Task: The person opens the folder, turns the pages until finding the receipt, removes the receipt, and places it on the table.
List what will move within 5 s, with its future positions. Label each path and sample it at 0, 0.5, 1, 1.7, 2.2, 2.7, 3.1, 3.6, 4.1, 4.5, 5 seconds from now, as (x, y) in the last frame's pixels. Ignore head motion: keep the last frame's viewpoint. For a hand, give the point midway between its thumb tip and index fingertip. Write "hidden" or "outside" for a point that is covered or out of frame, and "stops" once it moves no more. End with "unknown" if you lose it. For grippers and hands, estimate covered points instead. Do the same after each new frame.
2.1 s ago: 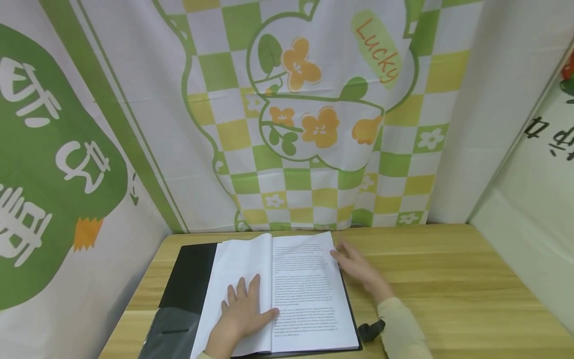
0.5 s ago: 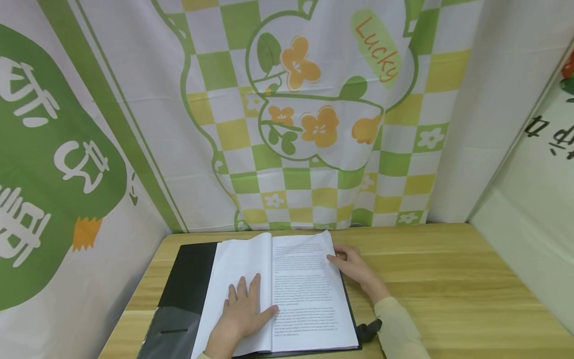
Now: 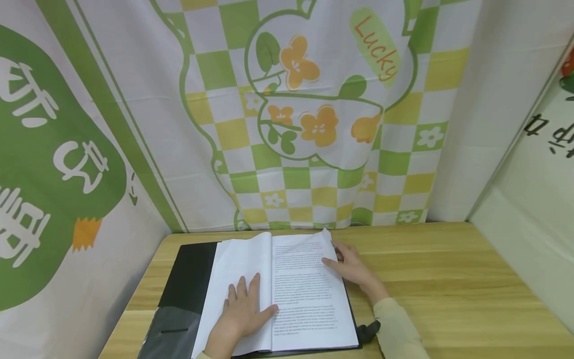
white page with small print: (309, 289) (308, 287) (303, 287) (300, 283) (294, 281) (286, 278) (279, 276) (274, 282) (261, 281) (253, 282) (250, 283)
right hand: (331, 249) (327, 245) (325, 238) (323, 228) (314, 232) (300, 239) (289, 247) (284, 253) (289, 251) (319, 233) (349, 225)

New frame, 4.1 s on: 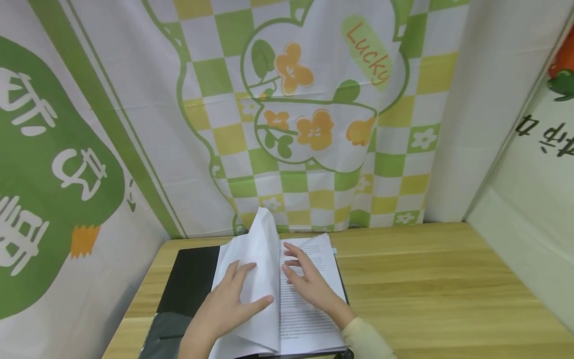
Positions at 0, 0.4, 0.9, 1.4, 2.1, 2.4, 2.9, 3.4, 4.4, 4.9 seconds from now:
white page with small print: (259, 284) (248, 284) (246, 285) (244, 287) (245, 287) (245, 286) (243, 287) (235, 288) stops
white page with small print: (312, 293) (312, 293) (312, 293) (312, 293) (309, 291) (309, 291) (308, 291) (307, 292) (302, 287) (298, 283)
left hand: (268, 278) (261, 279) (255, 278) (252, 280) (257, 281) (264, 283) (266, 285) (269, 284) (282, 278) (289, 275)
right hand: (288, 254) (317, 235) (346, 227) (351, 236) (337, 246) (335, 247) (333, 247) (331, 245) (327, 229) (318, 231)

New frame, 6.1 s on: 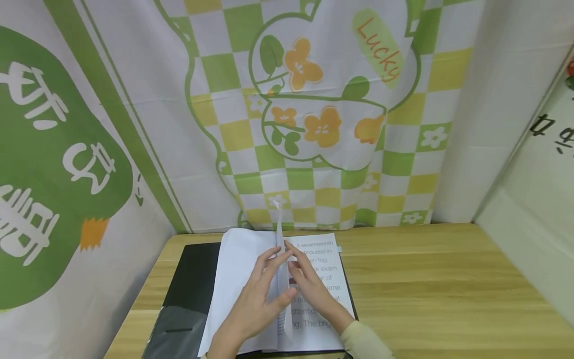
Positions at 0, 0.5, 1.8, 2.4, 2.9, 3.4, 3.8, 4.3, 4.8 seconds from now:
white page with small print: (283, 277) (285, 281) (259, 283) (248, 286) (247, 292) stops
left hand: (296, 268) (298, 280) (268, 270) (255, 268) (260, 279) (275, 290) stops
right hand: (290, 250) (291, 251) (340, 238) (340, 243) stops

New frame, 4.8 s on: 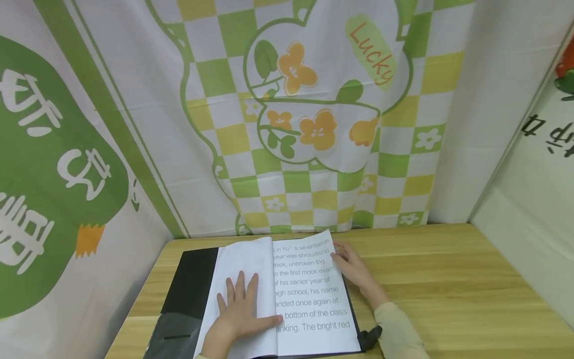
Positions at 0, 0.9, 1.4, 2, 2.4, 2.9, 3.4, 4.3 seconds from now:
white page with large print: (310, 293) (307, 288) (293, 285) (290, 283) (287, 282) (278, 286) (269, 289) (243, 295)
left hand: (273, 292) (276, 277) (287, 268) (292, 271) (289, 272) (285, 276) (278, 283) (272, 291)
right hand: (336, 246) (330, 236) (304, 248) (294, 254) (293, 256) (294, 258) (292, 261) (276, 280)

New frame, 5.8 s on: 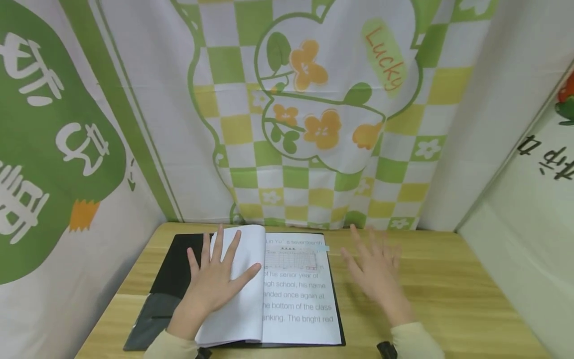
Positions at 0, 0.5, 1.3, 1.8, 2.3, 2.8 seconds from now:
small paper receipt: (291, 258) (291, 258) (291, 258) (290, 256) (312, 248) (379, 260)
left hand: (253, 247) (250, 253) (252, 277) (252, 282) unknown
right hand: (350, 237) (353, 238) (322, 253) (314, 252) (339, 241) (402, 250)

